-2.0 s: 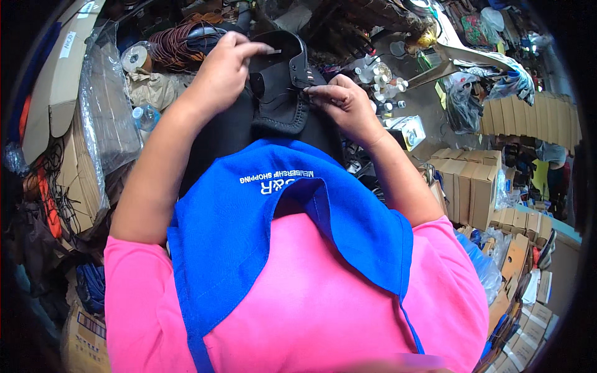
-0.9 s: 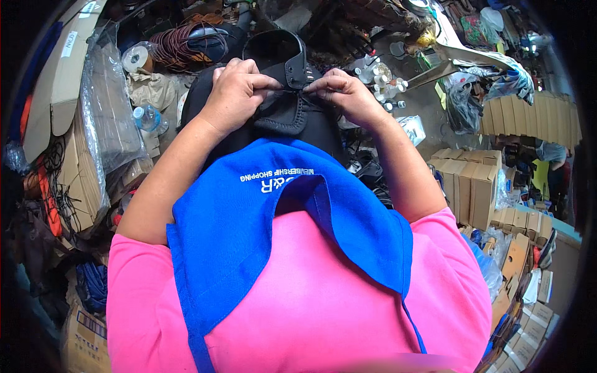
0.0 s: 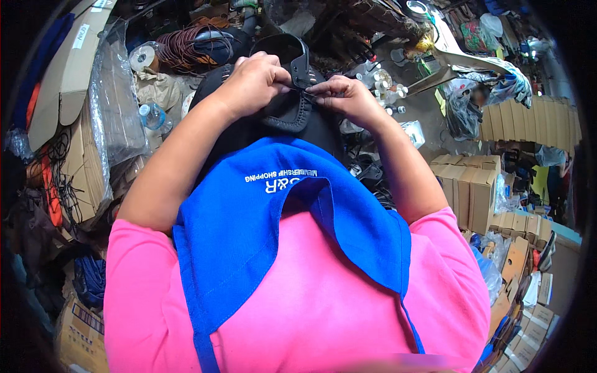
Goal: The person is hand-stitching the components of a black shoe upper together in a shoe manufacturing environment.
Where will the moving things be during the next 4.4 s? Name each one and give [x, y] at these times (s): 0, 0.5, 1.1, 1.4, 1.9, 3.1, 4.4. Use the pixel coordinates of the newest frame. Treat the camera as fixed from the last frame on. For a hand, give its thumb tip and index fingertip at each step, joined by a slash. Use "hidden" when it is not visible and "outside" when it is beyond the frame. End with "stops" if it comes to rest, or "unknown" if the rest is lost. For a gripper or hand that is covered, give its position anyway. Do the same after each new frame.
metal stitching needle: [294, 90] [304, 91] [315, 92] [321, 93] [340, 75] [370, 41] hidden
metal stitching needle: hidden hidden hidden [283, 95] [289, 94] [235, 73] hidden
black stitching thread: hidden [306, 94] [305, 94] [305, 93] [321, 87] [315, 82] [305, 93]
left hand: [281, 92]/[287, 84] [284, 95]/[286, 86] [281, 93]/[282, 85] [272, 97]/[273, 88] [284, 96]/[283, 93] [224, 49]/[234, 66] [292, 92]/[297, 79]
right hand: [317, 102]/[309, 92] [311, 99]/[308, 85] [305, 96]/[313, 97] [318, 101]/[321, 99] [336, 78]/[339, 74] [372, 47]/[362, 53] [313, 100]/[308, 93]

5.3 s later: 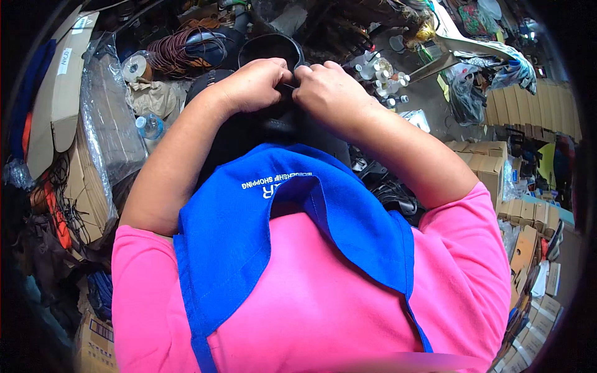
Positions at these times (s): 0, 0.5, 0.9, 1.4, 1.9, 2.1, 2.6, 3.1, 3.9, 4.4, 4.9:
black stitching thread: hidden hidden [307, 89] [293, 88] [306, 102] [312, 103] [314, 97] [317, 89] [310, 107] [317, 90] [301, 95]
left hand: [274, 95]/[279, 88] [282, 90]/[287, 78] [223, 66]/[228, 49] [218, 84]/[200, 80] [265, 61]/[253, 50] [295, 83]/[286, 71] [289, 97]/[290, 89] [276, 89]/[272, 63] [198, 108]/[185, 111] [216, 84]/[207, 65] [276, 86]/[271, 78]
right hand: [307, 103]/[306, 98] [305, 97]/[300, 93] [332, 87]/[324, 92] [309, 104]/[326, 106] [319, 114]/[334, 120] [330, 116]/[334, 118] [298, 106]/[309, 101] [378, 81]/[374, 92] [338, 115]/[352, 115] [368, 87]/[353, 81] [324, 95]/[324, 89]

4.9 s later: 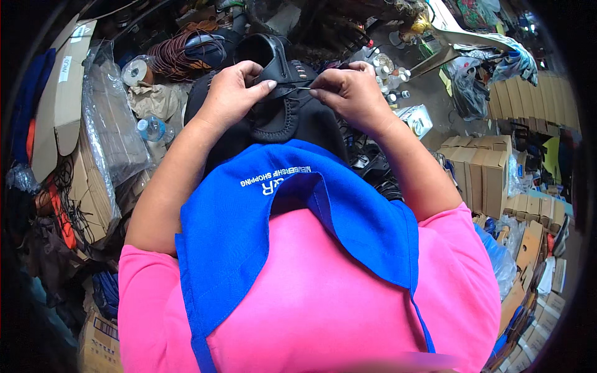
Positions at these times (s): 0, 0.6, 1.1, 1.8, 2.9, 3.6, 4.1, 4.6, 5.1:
metal stitching needle: [303, 89] [298, 84] [300, 85] [303, 85] [306, 87] [269, 95] [282, 92] stops
black stitching thread: [297, 93] hidden hidden hidden hidden [306, 93] [309, 98] stops
left hand: [271, 85]/[266, 77] [251, 93]/[269, 61] [259, 92]/[273, 60] [282, 85]/[292, 78] [285, 90]/[294, 78] [245, 99]/[256, 90] [264, 101]/[270, 91] [262, 101]/[271, 92] [270, 103]/[275, 95]
right hand: [319, 91]/[318, 86] [306, 91]/[304, 85] [307, 92]/[304, 87] [317, 89]/[312, 79] [315, 90]/[311, 86] [324, 93]/[306, 85] [316, 87]/[304, 84] [315, 86]/[304, 85] [318, 91]/[303, 86]

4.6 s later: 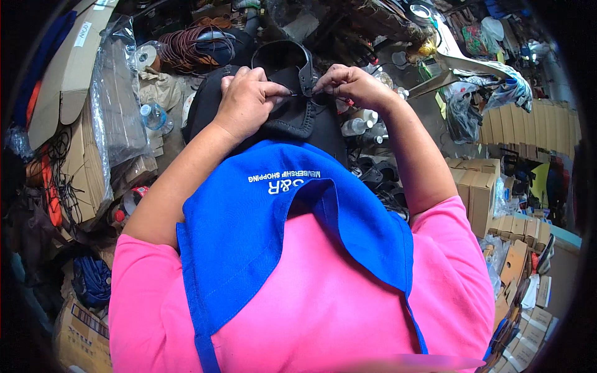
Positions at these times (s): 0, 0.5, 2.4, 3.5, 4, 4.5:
metal stitching needle: [295, 94] [297, 97] [324, 89] hidden [357, 67] hidden
metal stitching needle: hidden hidden [289, 98] hidden [202, 86] hidden
black stitching thread: [317, 104] [318, 105] hidden hidden [333, 81] [339, 87]
left hand: [274, 100]/[283, 93] [281, 104]/[287, 97] [282, 101]/[281, 93] [277, 105]/[281, 100] [189, 87]/[192, 91] [200, 85]/[201, 91]
right hand: [325, 94]/[315, 92] [327, 98]/[313, 92] [320, 102]/[319, 97] [326, 101]/[320, 97] [368, 69]/[363, 69] [391, 82]/[386, 82]

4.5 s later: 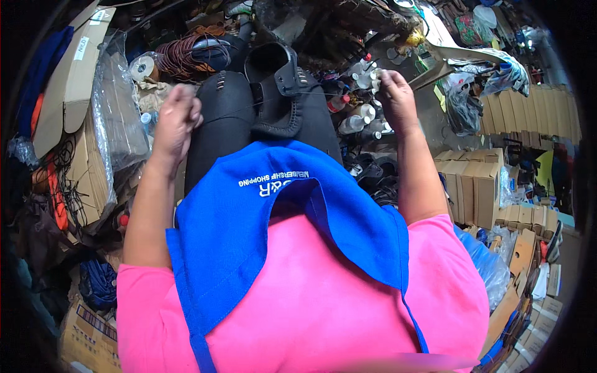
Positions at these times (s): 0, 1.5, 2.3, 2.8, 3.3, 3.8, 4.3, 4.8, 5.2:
black stitching thread: [326, 84] hidden [296, 95] [297, 97] [306, 105] [307, 104] [308, 104] [309, 106] [319, 107]
left hand: [193, 93]/[194, 99] [284, 98]/[292, 90] [258, 76]/[260, 57] [234, 95]/[220, 91] [97, 36]/[115, 15] [71, 41]/[93, 19] [59, 39]/[81, 21] [56, 44]/[79, 27] [201, 16]/[208, 9]
right hand: [380, 74]/[375, 75] [313, 107]/[305, 98] [306, 100]/[308, 95] [309, 109]/[322, 113] [317, 117]/[327, 122] [316, 116]/[324, 121] [317, 117]/[321, 123] [316, 116]/[324, 125] [347, 95]/[345, 73]

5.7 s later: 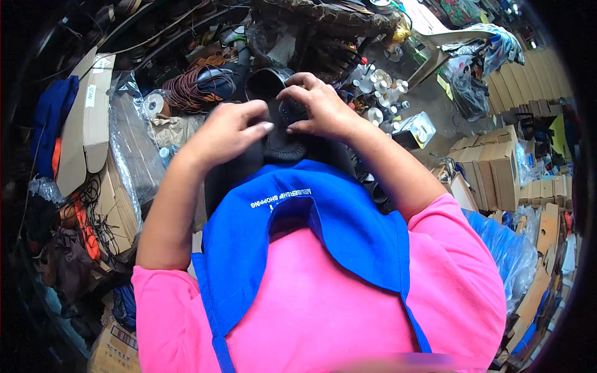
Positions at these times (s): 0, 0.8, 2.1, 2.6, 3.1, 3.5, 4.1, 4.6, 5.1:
metal stitching needle: hidden hidden [308, 115] [284, 116] [290, 116] [291, 115] [290, 115] [296, 118] [302, 121]
metal stitching needle: hidden hidden hidden hidden hidden hidden [305, 115] [289, 123] [271, 132]
black stitching thread: [312, 119] [294, 118] [310, 105] [291, 117] [311, 118] [313, 118] hidden hidden [289, 125]
left hand: [264, 129]/[260, 123] [200, 101]/[209, 101] [264, 128]/[277, 109] [269, 124]/[273, 113] [274, 123]/[279, 114] [274, 122]/[281, 114] [274, 122]/[279, 115] [292, 122]/[293, 108] [263, 135]/[254, 132]
right hand: [293, 127]/[282, 95] [302, 120]/[306, 120] [320, 118]/[309, 109] [320, 119]/[299, 98] [320, 119]/[302, 97] [321, 119]/[304, 96] [311, 121]/[305, 110] [300, 115]/[298, 109] [313, 123]/[318, 122]

